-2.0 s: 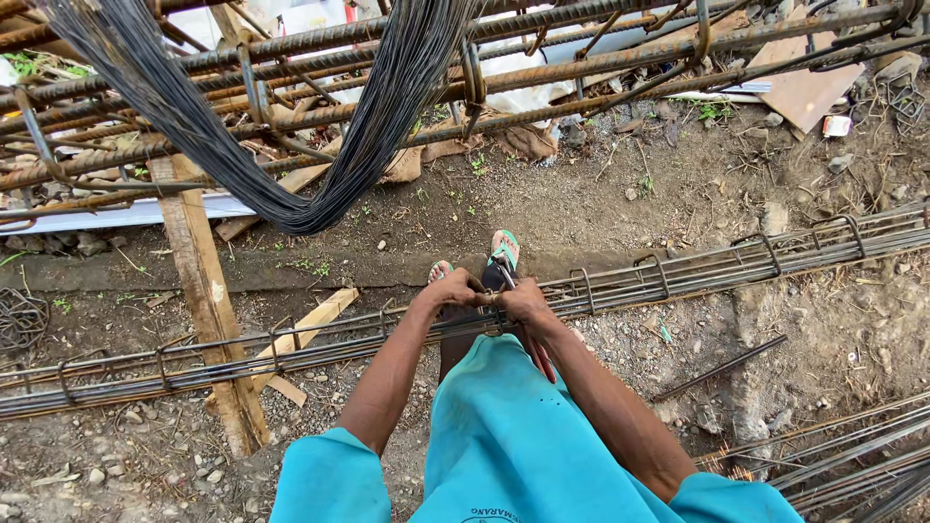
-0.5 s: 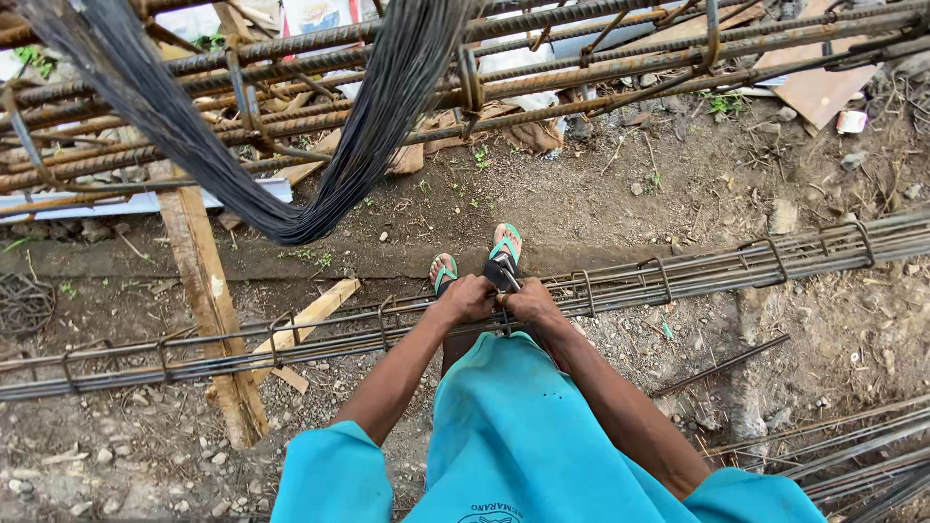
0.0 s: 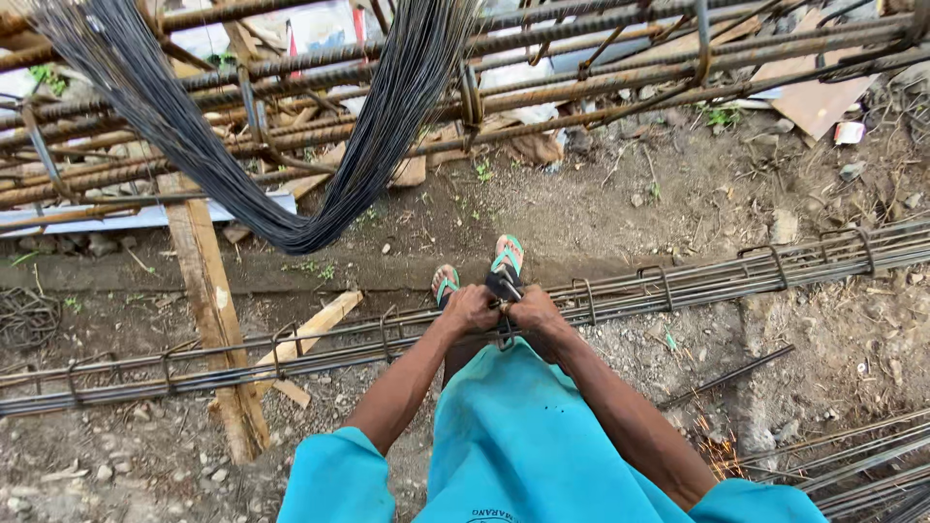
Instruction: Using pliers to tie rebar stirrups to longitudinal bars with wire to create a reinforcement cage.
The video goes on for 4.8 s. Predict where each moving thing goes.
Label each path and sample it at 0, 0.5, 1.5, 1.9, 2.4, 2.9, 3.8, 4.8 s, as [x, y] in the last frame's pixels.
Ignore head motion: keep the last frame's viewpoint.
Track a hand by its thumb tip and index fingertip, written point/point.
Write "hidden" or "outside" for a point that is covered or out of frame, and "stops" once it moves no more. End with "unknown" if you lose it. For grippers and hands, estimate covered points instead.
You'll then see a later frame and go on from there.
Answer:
left hand: [498, 308]/[491, 312] [497, 309]/[487, 312] [498, 308]/[491, 308] [496, 304]/[490, 301] [492, 313]/[491, 298] [494, 298]/[495, 303] [479, 288]/[475, 273] [485, 289]/[488, 265]

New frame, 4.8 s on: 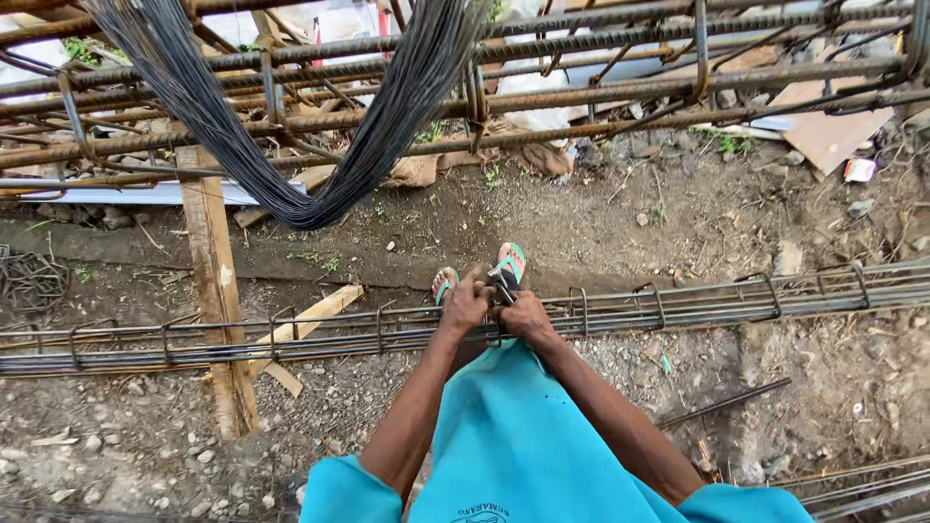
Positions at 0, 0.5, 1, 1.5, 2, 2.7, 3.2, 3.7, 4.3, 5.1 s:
red-handled pliers: [513, 305] [526, 298] [548, 277] [532, 275] [541, 298] [499, 307] [565, 259] [542, 251] [559, 271] [551, 262]
short piece of tie wire: hidden hidden hidden hidden hidden [460, 306] [518, 238] [507, 250] hidden hidden
left hand: [485, 289]/[490, 265] [501, 315]/[496, 301] [501, 307]/[492, 306] [498, 301]/[494, 295] [497, 300]/[498, 293] [498, 296]/[493, 303] [497, 289]/[493, 296] [494, 288]/[495, 289] [536, 292]/[508, 271] [547, 266]/[536, 257]
right hand: [498, 310]/[498, 313] [514, 307]/[525, 314] [515, 302]/[519, 293] [514, 287]/[520, 285] [502, 298]/[514, 298] [520, 312]/[475, 281] [585, 268]/[564, 271] [558, 266]/[533, 261] [549, 298]/[559, 282] [575, 265]/[578, 267]

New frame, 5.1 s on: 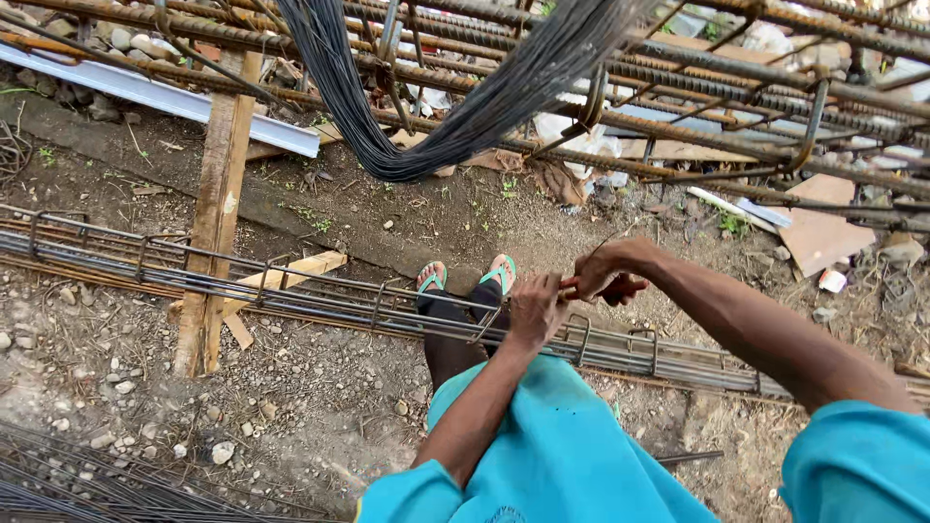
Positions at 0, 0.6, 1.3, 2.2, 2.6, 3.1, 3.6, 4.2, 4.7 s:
red-handled pliers: [570, 289] [564, 278] [565, 289] [586, 317] [549, 392] [518, 373] [499, 378] [546, 383] [540, 389]
left hand: [566, 291]/[559, 280] [561, 284]/[555, 261] [578, 295]/[564, 280] [572, 328]/[575, 318] [515, 386]/[520, 369] [508, 348]/[509, 348] [486, 332]/[490, 332] [468, 349]/[470, 347] [473, 376]/[472, 391]
right hand: [593, 299]/[593, 302] [597, 278]/[592, 275] [604, 287]/[590, 277] [626, 332]/[636, 342] [560, 441]/[561, 440] [498, 421]/[500, 420] [482, 403]/[490, 385] [532, 376]/[534, 369] [522, 369]/[518, 374]

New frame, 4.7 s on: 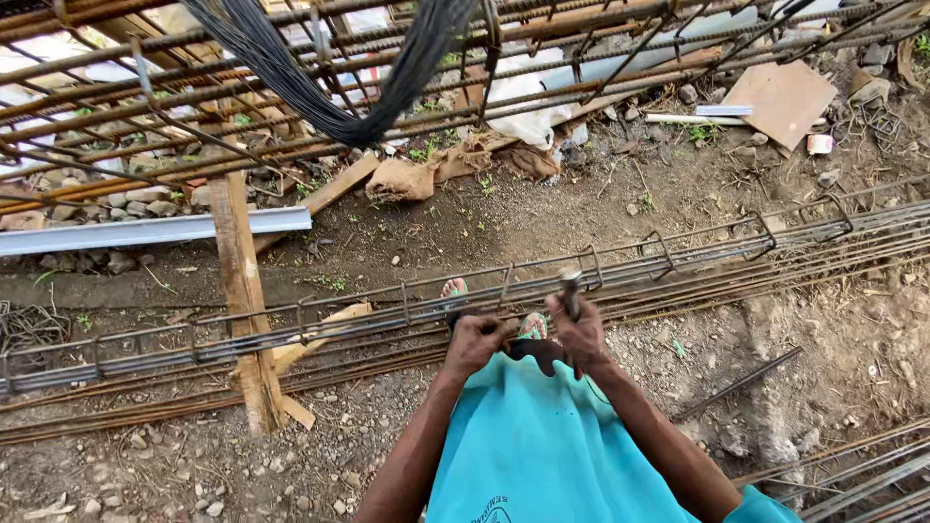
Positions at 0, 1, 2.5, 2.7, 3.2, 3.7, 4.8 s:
red-handled pliers: [573, 312] [558, 320] [535, 357] [536, 355] [536, 338] stops
short piece of tie wire: [504, 295] [547, 282] [521, 328] [521, 325] [513, 319] [515, 318] [506, 315]
left hand: [508, 325]/[514, 338] [515, 315]/[506, 296] [514, 315]/[503, 311] [514, 315]/[504, 309] [511, 315]/[503, 313] [515, 318]/[505, 309] [500, 305]/[499, 311]
right hand: [550, 301]/[549, 309] [550, 293]/[550, 298] [531, 334]/[531, 328] [533, 331]/[530, 330] [518, 322]/[521, 322] [510, 326]/[515, 323] [507, 317]/[509, 326]

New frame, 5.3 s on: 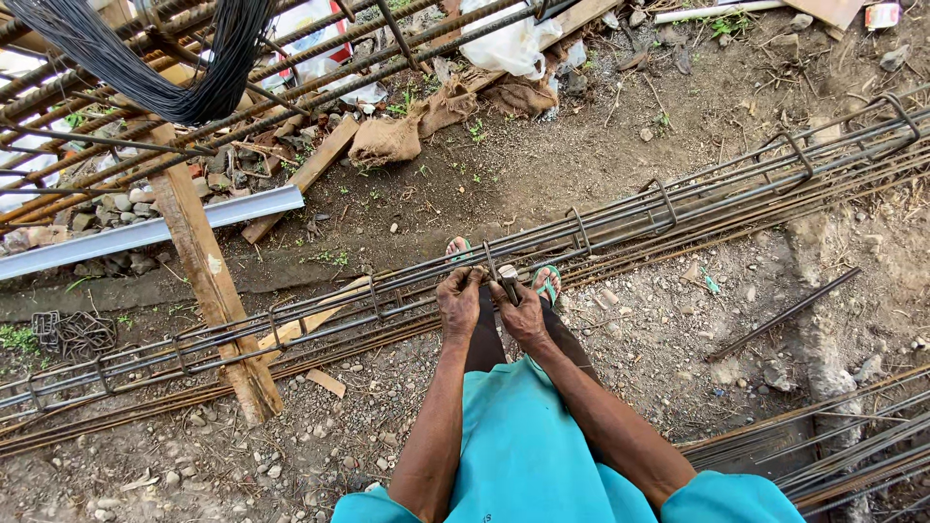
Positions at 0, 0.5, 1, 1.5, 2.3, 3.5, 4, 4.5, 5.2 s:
red-handled pliers: [513, 301] [516, 298] [514, 299] [512, 303] [517, 295] [533, 301] [513, 310] [529, 297] [521, 321]
short piece of tie wire: [487, 280] [487, 278] [497, 282] hidden hidden [505, 281] stops
left hand: [480, 266]/[483, 272] [475, 267]/[480, 273] [500, 286]/[501, 280] [504, 271]/[488, 278] [494, 268]/[485, 268] [503, 274]/[487, 297] [488, 267]/[489, 272] [505, 285]/[493, 287] [507, 271]/[490, 287]
right hand: [489, 283]/[492, 292] [489, 281]/[498, 288] [491, 286]/[495, 288] [491, 286]/[495, 289] [494, 276]/[496, 279] [502, 287]/[503, 285] [488, 305]/[508, 300] [509, 299]/[513, 304] [521, 284]/[538, 290]

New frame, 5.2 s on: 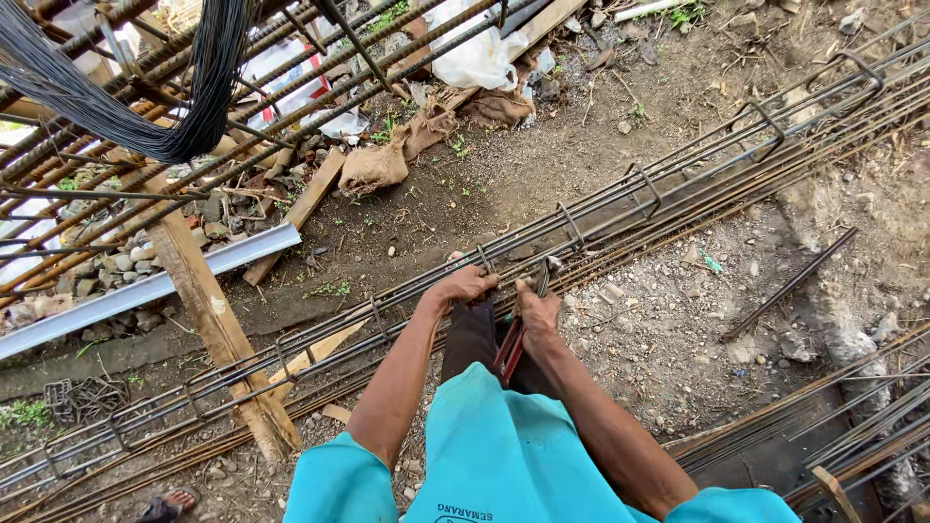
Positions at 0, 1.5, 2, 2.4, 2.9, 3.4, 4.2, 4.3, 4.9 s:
red-handled pliers: [523, 320] [522, 351] [524, 349] [534, 362] [536, 346] [626, 308] [601, 240] [604, 229] [728, 181]
short piece of tie wire: [506, 283] [495, 296] hidden hidden hidden hidden [547, 166] [526, 162] [719, 265]
left hand: [503, 272]/[488, 291] [549, 291]/[522, 300] [509, 293]/[523, 308] [536, 297]/[538, 319] [543, 295]/[542, 312] [616, 282]/[620, 285] [551, 177]/[556, 172] [523, 173]/[534, 171] [593, 248]/[541, 207]
right hand: [518, 282]/[536, 287] [503, 349]/[511, 322] [523, 387]/[519, 378] [527, 393]/[529, 384] [519, 373]/[533, 390] [599, 325]/[600, 319] [570, 225]/[572, 238] [581, 198]/[580, 212] [693, 170]/[692, 183]

